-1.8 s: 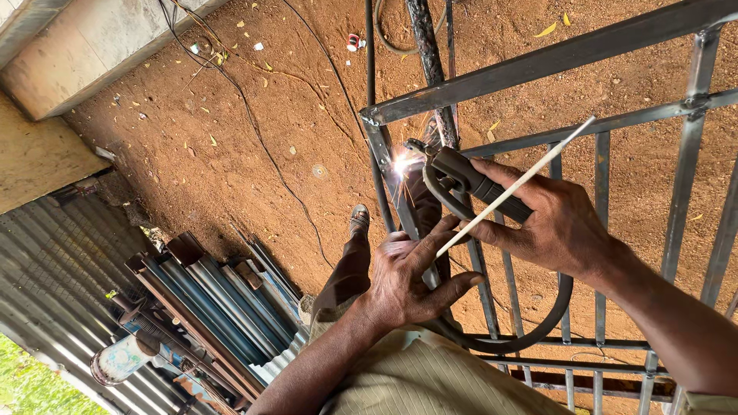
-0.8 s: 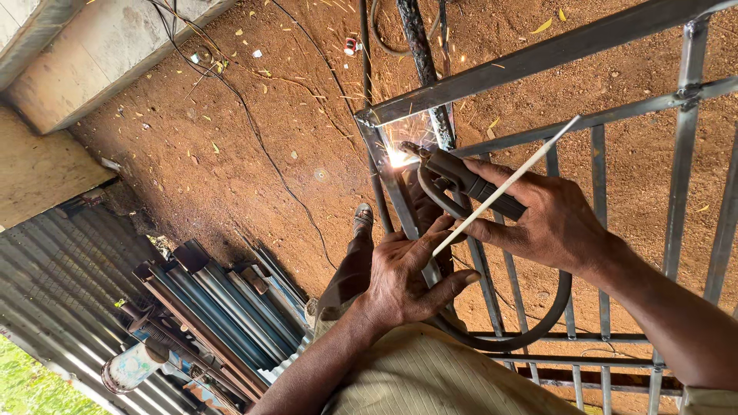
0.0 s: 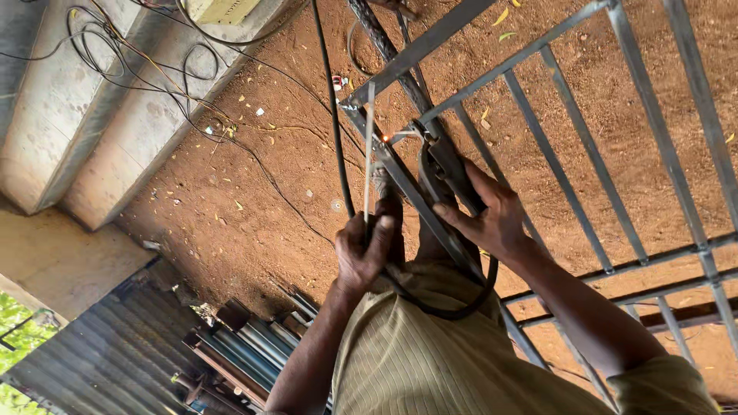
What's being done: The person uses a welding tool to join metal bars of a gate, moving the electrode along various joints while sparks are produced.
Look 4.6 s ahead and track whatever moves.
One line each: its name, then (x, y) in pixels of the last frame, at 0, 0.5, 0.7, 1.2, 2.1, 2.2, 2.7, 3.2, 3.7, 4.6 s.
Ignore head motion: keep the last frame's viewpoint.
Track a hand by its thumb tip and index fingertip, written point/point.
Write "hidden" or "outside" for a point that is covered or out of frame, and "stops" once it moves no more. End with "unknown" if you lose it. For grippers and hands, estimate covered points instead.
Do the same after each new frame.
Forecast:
black welding electrode holder: (450, 167) (437, 189) (434, 192) (432, 200) (444, 216) (442, 217) (432, 208) (430, 209) (425, 207) (436, 213)
long white welding rod: (369, 161) (334, 168) (328, 173) (332, 175) (448, 206) (439, 207) (385, 214) stops
thick black welding cable: (444, 314) (410, 324) (405, 326) (398, 329) (364, 249) hidden hidden hidden hidden hidden
left hand: (387, 219)/(375, 240) (346, 226)/(357, 242) (340, 230)/(350, 245) (343, 230)/(351, 246) (431, 257)/(408, 256) (437, 255)/(414, 257) (418, 231)/(416, 234) (412, 228)/(413, 231) (412, 226)/(411, 231) (411, 233)/(412, 233)
right hand: (438, 207)/(456, 158) (425, 218)/(446, 176) (422, 221)/(444, 182) (420, 226)/(442, 185) (425, 242)/(463, 206) (426, 239)/(467, 211) (418, 233)/(448, 202) (413, 232)/(443, 201) (408, 233)/(435, 202) (414, 235)/(445, 207)

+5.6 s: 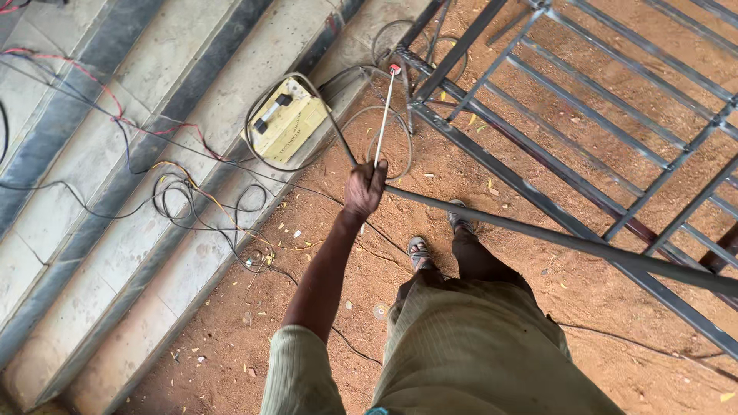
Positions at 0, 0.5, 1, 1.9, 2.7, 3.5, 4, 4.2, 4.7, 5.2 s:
black welding electrode holder: hidden hidden hidden outside (596, 41) (577, 47) (573, 46) stops
long white welding rod: (378, 144) (161, 123) (209, 314) (454, 183) (543, 78) (527, 72) (522, 73) stops
thick black welding cable: (496, 220) (447, 200) (507, 293) (622, 241) (582, 185) (578, 179) stops
left hand: (384, 164)/(385, 180) (200, 140)/(208, 160) (234, 329)/(242, 337) (463, 206)/(471, 210) (580, 73)/(565, 92) (560, 65)/(549, 86) (556, 66)/(545, 88) stops

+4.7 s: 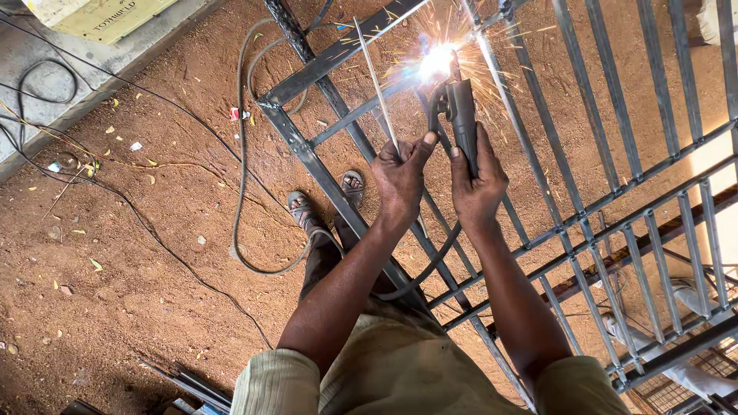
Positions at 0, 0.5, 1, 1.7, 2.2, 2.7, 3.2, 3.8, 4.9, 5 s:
black welding electrode holder: (460, 114) (458, 114) (457, 115) (452, 122) (444, 123) (442, 125) (439, 126) (437, 127) (407, 147) (406, 147)
long white welding rod: (390, 129) (389, 130) (388, 130) (384, 138) (374, 142) (373, 143) (371, 146) (369, 146) (344, 176) (344, 176)
thick black welding cable: (404, 290) (402, 290) (403, 289) (402, 291) (400, 293) (399, 295) (398, 295) (398, 295) (389, 302) (389, 302)
left hand: (429, 137)/(411, 162) (429, 136)/(407, 163) (427, 137)/(409, 160) (425, 149)/(405, 181) (418, 152)/(398, 182) (416, 152)/(396, 179) (414, 153)/(397, 177) (412, 154)/(396, 180) (388, 178)/(368, 213) (388, 179)/(368, 214)
right hand: (458, 148)/(480, 123) (456, 149)/(476, 122) (454, 148)/(474, 121) (455, 157)/(472, 127) (449, 158)/(464, 130) (447, 159)/(461, 132) (445, 159)/(458, 133) (443, 160)/(455, 134) (418, 175)/(425, 145) (419, 175)/(425, 145)

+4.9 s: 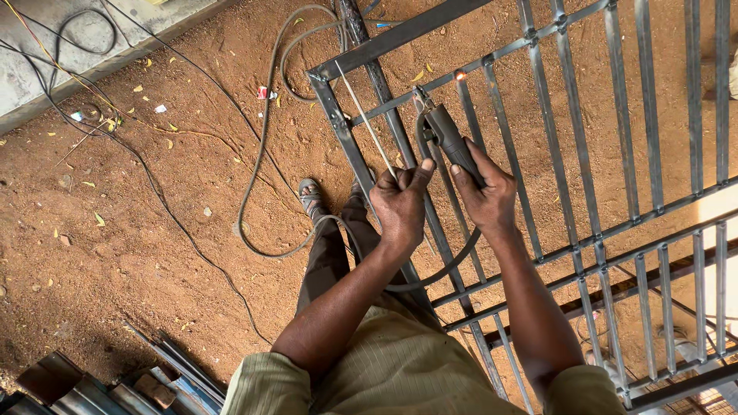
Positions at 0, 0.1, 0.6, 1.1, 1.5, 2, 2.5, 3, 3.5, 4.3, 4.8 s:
black welding electrode holder: (447, 138) (447, 138) (448, 138) (448, 136) (449, 135) (447, 138) (429, 141) (423, 142) stops
long white welding rod: (384, 156) (383, 156) (385, 157) (386, 154) (387, 153) (384, 156) (370, 169) (364, 169) stops
left hand: (426, 165)/(402, 196) (426, 166)/(401, 196) (426, 165)/(407, 192) (426, 163)/(405, 188) (427, 163)/(406, 187) (426, 166)/(405, 194) (413, 171)/(393, 199) (407, 173)/(387, 201) (407, 172)/(390, 197) (409, 171)/(393, 195) (407, 172)/(384, 202)
right hand: (454, 167)/(466, 139) (455, 167)/(465, 139) (455, 168)/(464, 141) (456, 167)/(466, 140) (456, 165)/(466, 139) (456, 167)/(466, 140) (442, 170)/(448, 143) (436, 169)/(442, 141) stops

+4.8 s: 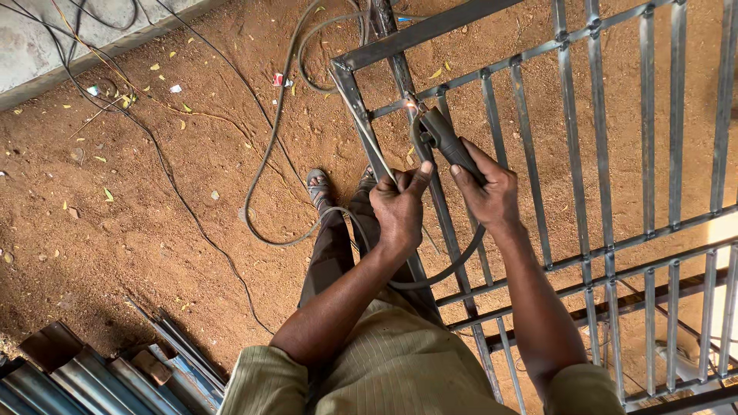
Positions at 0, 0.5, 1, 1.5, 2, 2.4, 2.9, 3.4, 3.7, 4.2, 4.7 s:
black welding electrode holder: (444, 138) (511, 185) (451, 239) (344, 224) (331, 361) (359, 380) (365, 392) (359, 408) outside outside outside
long white welding rod: (383, 161) (464, 166) (336, 220) (230, 285) (198, 327) (217, 352) (243, 364) (240, 366) (256, 380) outside outside
thick black welding cable: (408, 285) (401, 268) (370, 307) (314, 287) (268, 342) (303, 356) (329, 371) (316, 373) outside outside outside
left hand: (427, 168)/(401, 197) (503, 216)/(464, 232) (323, 249)/(322, 228) (239, 287)/(240, 284) (205, 335)/(212, 321) (219, 356)/(228, 350) (250, 366)/(261, 366) (246, 369)/(243, 365) (224, 334)/(228, 338) (298, 369)/(300, 357) outside
right hand: (455, 166)/(463, 139) (536, 210)/(488, 204) (424, 266)/(438, 236) (354, 253)/(366, 229) (325, 394)/(321, 353) (344, 409)/(347, 379) outside/(360, 393) outside/(360, 395) outside outside outside

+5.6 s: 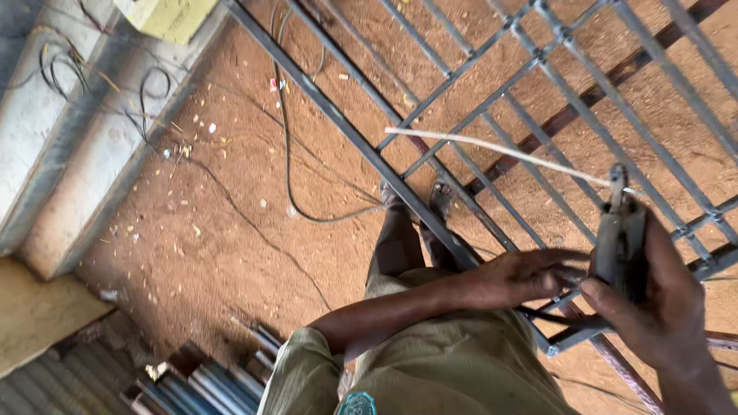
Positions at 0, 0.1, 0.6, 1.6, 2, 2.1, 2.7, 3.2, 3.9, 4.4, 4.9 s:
black welding electrode holder: (620, 244) (619, 230) (577, 225) (558, 246) (556, 246) (556, 245) (550, 246) (558, 250) (565, 233) (563, 244) (552, 254)
long white welding rod: (507, 150) (511, 132) (482, 155) (471, 176) (469, 175) (469, 173) (468, 177) (474, 175) (480, 168) (481, 170) (474, 179)
thick black welding cable: (542, 315) (543, 299) (537, 288) (462, 190) (462, 188) (462, 189) (462, 188) (464, 185) (464, 188) (475, 185) (476, 184)
left hand: (554, 284)/(579, 257) (559, 266)/(584, 238) (551, 254)/(563, 253) (537, 277)/(546, 274) (534, 275)/(543, 273) (532, 274)/(541, 273) (530, 276)/(541, 272) (532, 282)/(542, 274) (544, 267)/(545, 270) (525, 298)/(524, 279) (528, 284)/(534, 272)
right hand: (589, 281)/(621, 210) (576, 271)/(614, 200) (550, 266)/(587, 190) (534, 286)/(571, 213) (533, 284)/(566, 216) (532, 284)/(566, 214) (530, 287)/(562, 216) (533, 287)/(569, 218) (539, 268)/(564, 206) (542, 274)/(570, 210) (527, 291)/(563, 223)

